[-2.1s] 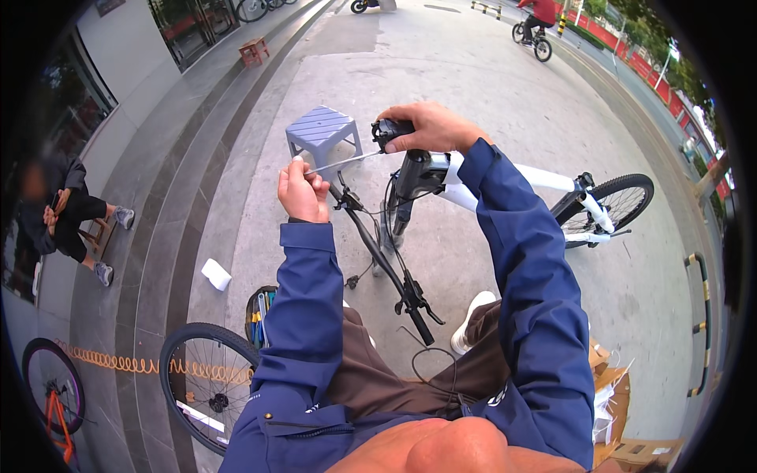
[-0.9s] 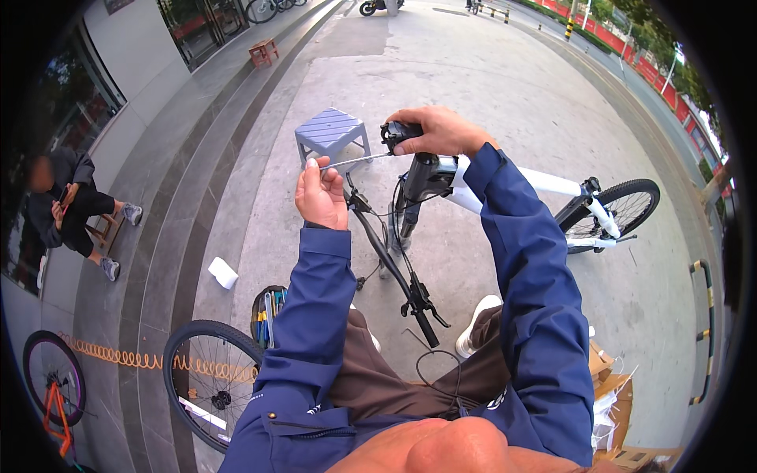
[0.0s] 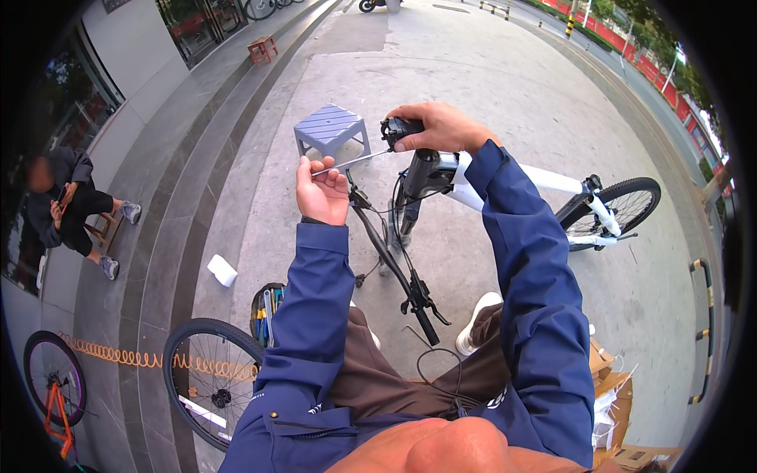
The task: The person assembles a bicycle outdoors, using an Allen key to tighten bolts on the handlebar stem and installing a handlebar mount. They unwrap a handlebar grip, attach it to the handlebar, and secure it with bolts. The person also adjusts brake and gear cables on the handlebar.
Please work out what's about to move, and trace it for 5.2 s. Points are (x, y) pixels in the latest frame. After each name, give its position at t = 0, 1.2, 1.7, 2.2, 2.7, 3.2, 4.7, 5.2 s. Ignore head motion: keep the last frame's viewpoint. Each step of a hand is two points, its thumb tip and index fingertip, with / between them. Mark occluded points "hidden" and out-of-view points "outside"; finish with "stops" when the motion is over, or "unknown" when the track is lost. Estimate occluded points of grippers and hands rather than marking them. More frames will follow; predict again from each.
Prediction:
long silver Allen key: (348, 163) (346, 154) (346, 159) (347, 159) (345, 155) (341, 155) (342, 143) (342, 142)
left hand: (301, 160)/(317, 160) (326, 155)/(327, 155) (327, 155)/(328, 151) (327, 156)/(330, 149) (326, 159)/(328, 145) (322, 160)/(323, 146) (331, 144)/(321, 137) (336, 142)/(306, 132)

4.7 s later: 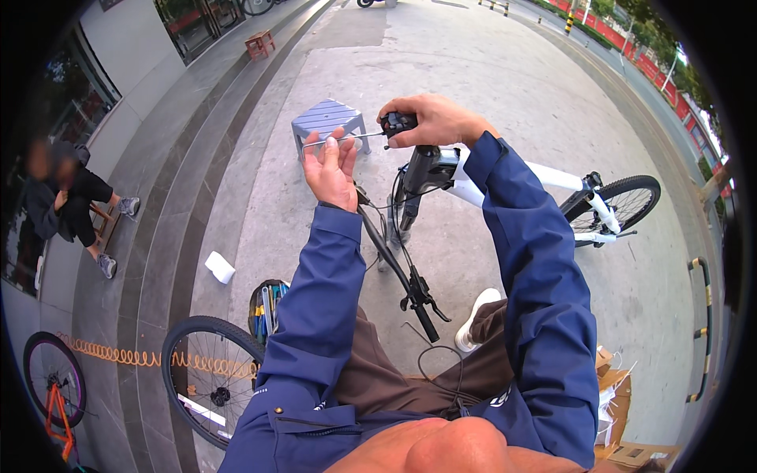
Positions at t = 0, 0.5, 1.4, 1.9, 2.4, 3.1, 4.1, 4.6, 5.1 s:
left hand: (330, 139)/(319, 132) (335, 137)/(304, 127) (293, 133)/(310, 130) (314, 138)/(315, 125) (323, 133)/(326, 126) (312, 126)/(299, 117) (298, 130)/(302, 120) (283, 135)/(300, 130) (287, 140)/(301, 133)

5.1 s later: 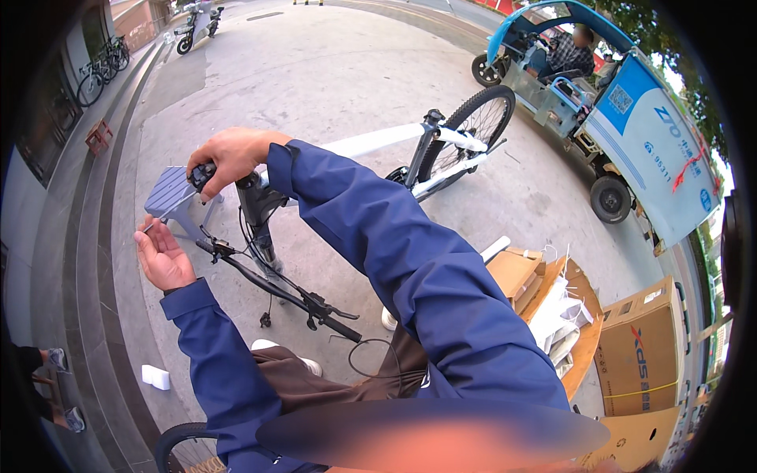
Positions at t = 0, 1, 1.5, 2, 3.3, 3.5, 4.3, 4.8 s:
left hand: (134, 236)/(142, 223) (139, 236)/(140, 230) (144, 241)/(140, 225) (148, 229)/(151, 221) (160, 220)/(160, 216) (157, 222)/(158, 211) (147, 227)/(147, 214) (151, 218)/(152, 204)

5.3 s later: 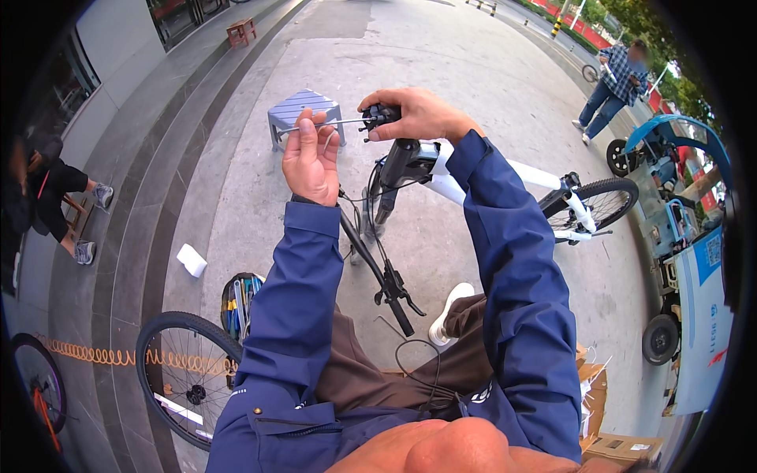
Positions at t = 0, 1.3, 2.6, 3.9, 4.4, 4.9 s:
long silver Allen key: (322, 124) (243, 154) hidden hidden hidden hidden
long grey plastic-wrapped parcel: hidden (650, 109) (650, 109) (606, 86) (598, 138) (578, 184)
left hand: (302, 122)/(307, 111) (222, 154)/(225, 142) (249, 261)/(255, 269) (398, 324)/(395, 306) (410, 314)/(409, 294) (450, 256)/(455, 243)
right hand: (369, 140)/(363, 108) (495, 116)/(488, 106) (577, 191)/(571, 190) (604, 110)/(609, 118) (563, 197)/(560, 200) (531, 243)/(546, 234)

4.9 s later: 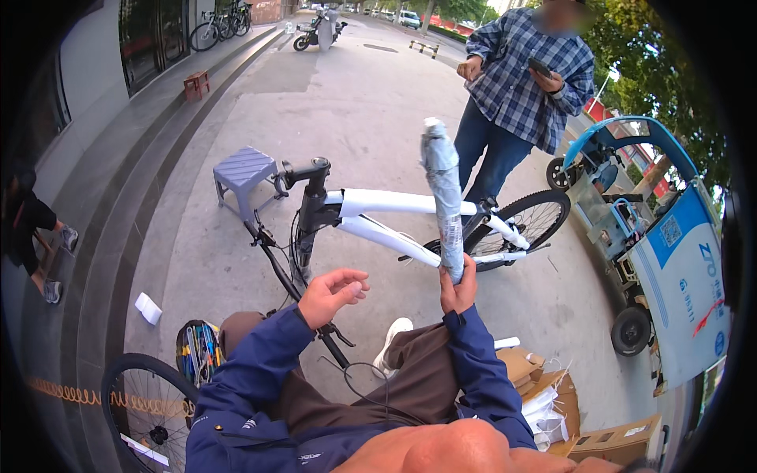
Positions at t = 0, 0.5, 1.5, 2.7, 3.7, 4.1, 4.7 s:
long silver Allen key: hidden hidden hidden hidden (260, 202) (243, 208) hidden
long grey plastic-wrapped parcel: (446, 199) (429, 200) (445, 198) (458, 95) (458, 95) (429, 145) (515, 295)
left hand: (357, 285)/(365, 274) (341, 302)/(348, 296) (334, 315)/(340, 314) (338, 314)/(340, 307) (250, 197)/(253, 192) (223, 207)/(229, 201) (210, 204)/(223, 202)
right hand: (444, 266)/(457, 255) (430, 271)/(427, 269) (435, 259)/(436, 255) (432, 258)/(422, 271) (397, 271)/(398, 274) (411, 167)/(403, 175) (470, 320)/(469, 323)

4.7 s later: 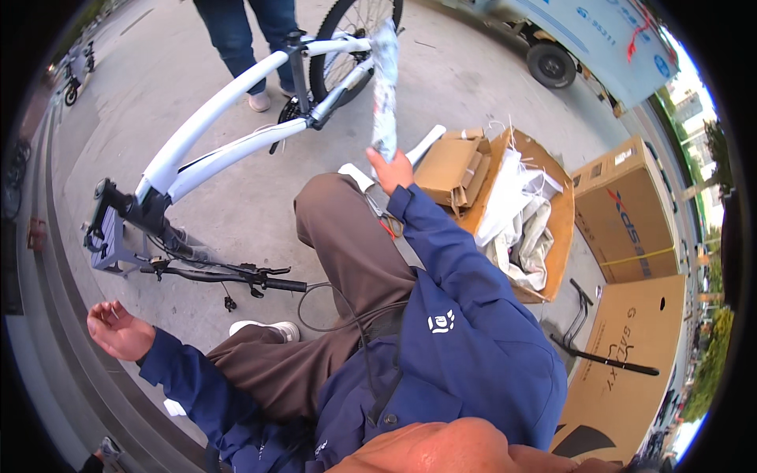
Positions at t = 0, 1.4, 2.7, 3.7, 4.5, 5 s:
left hand: (89, 323)/(94, 306) (113, 299)/(115, 293) (257, 371)/(257, 374) (115, 338)/(113, 329) (87, 293)/(83, 284) (83, 287)/(84, 280)
right hand: (369, 150)/(373, 153) (407, 234)/(410, 239) (268, 194)/(254, 188) (153, 203)/(141, 189) (109, 226)/(109, 231) (107, 234)/(106, 234)

